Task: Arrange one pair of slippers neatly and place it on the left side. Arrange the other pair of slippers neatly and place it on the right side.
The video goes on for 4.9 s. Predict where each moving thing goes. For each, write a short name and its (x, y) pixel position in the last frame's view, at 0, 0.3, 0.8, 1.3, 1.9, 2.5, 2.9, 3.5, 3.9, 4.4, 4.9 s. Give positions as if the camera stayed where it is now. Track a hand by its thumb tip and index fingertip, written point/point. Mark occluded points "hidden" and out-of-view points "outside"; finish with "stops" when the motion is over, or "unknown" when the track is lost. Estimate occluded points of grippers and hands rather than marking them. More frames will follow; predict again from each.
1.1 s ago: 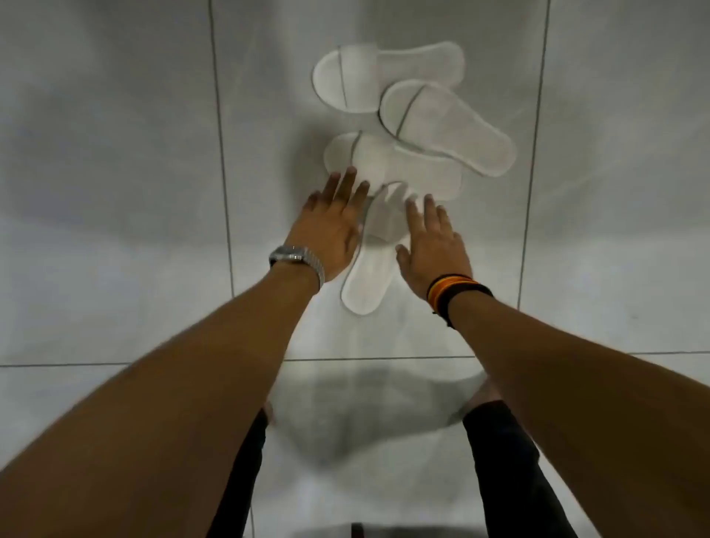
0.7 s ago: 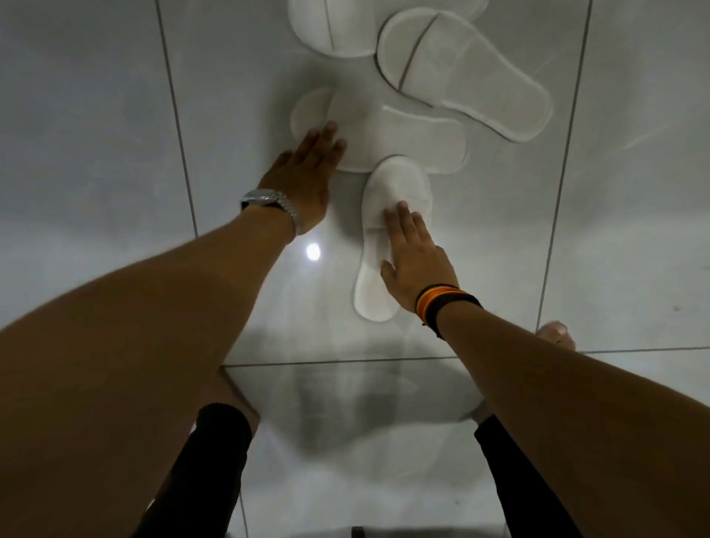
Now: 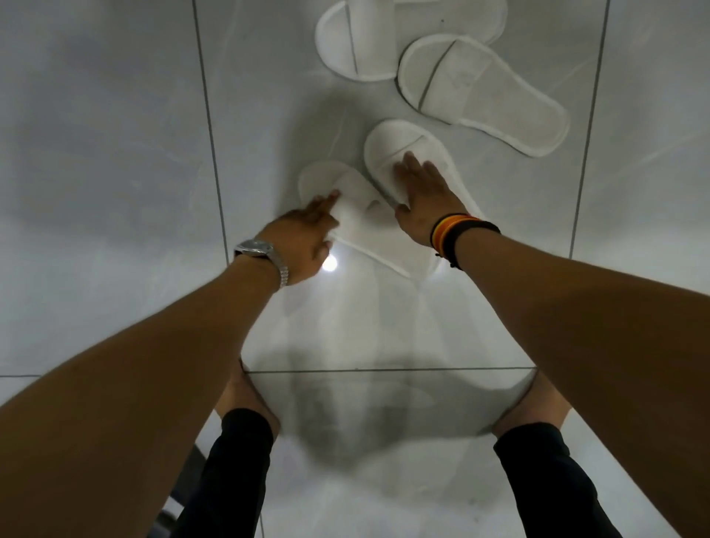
white slipper: (367, 222) (380, 229) (400, 239) (397, 238) (310, 167) (235, 138) (168, 149) (172, 165) (187, 163) stops
white slipper: (425, 183) (434, 186) (411, 160) (371, 183) (248, 170) (168, 135) (103, 141) (108, 153) (120, 159) stops
white open-toe slipper: (405, 28) (405, 28) (405, 28) (405, 28) (405, 28) (405, 28) (405, 28) (405, 28) (405, 28) (407, 25) (395, 104)
white open-toe slipper: (483, 94) (483, 94) (483, 94) (483, 94) (483, 94) (483, 94) (483, 94) (483, 94) (483, 94) (472, 97) (531, 138)
left hand: (330, 243)/(338, 220) (319, 231)/(365, 188) (347, 254)/(377, 188) (338, 247)/(355, 206) (264, 235)/(250, 197) (195, 202)/(173, 162) (128, 198)/(105, 160) (130, 209)/(100, 167) (204, 194)/(182, 147) (372, 100)/(375, 51) (365, 190)/(370, 141)
right hand: (406, 207)/(403, 164) (420, 263)/(438, 216) (424, 255)/(446, 209) (367, 282)/(391, 241) (302, 223)/(301, 182) (241, 225)/(240, 177) (179, 236)/(175, 190) (181, 252)/(179, 205) (290, 234)/(301, 183) (464, 168)/(489, 114) (511, 170)/(550, 148)

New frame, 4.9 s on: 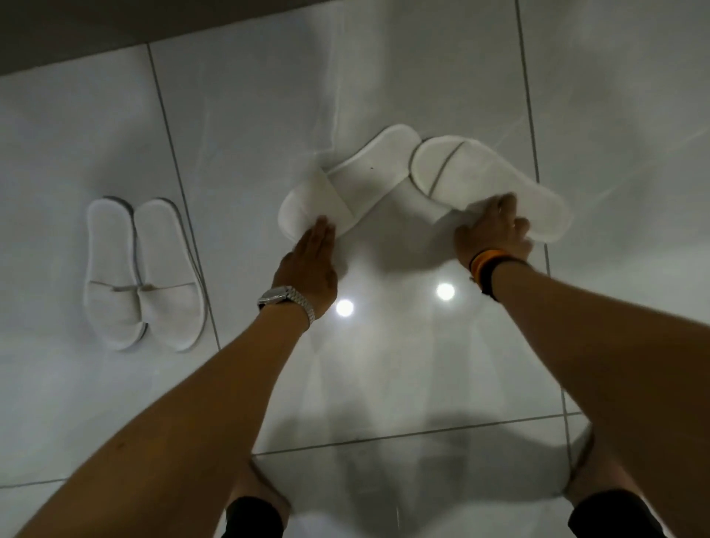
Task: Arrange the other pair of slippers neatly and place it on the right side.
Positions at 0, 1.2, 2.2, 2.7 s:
white open-toe slipper: (348, 185) (410, 224) (570, 167) (642, 170)
white open-toe slipper: (489, 186) (387, 162) (492, 169) (557, 171)
left hand: (331, 266)/(330, 222) (347, 218)/(361, 179) (519, 252)/(512, 214) (583, 263)/(581, 221)
right hand: (467, 227)/(501, 199) (384, 277)/(404, 246) (558, 235)/(573, 203) (627, 233)/(642, 207)

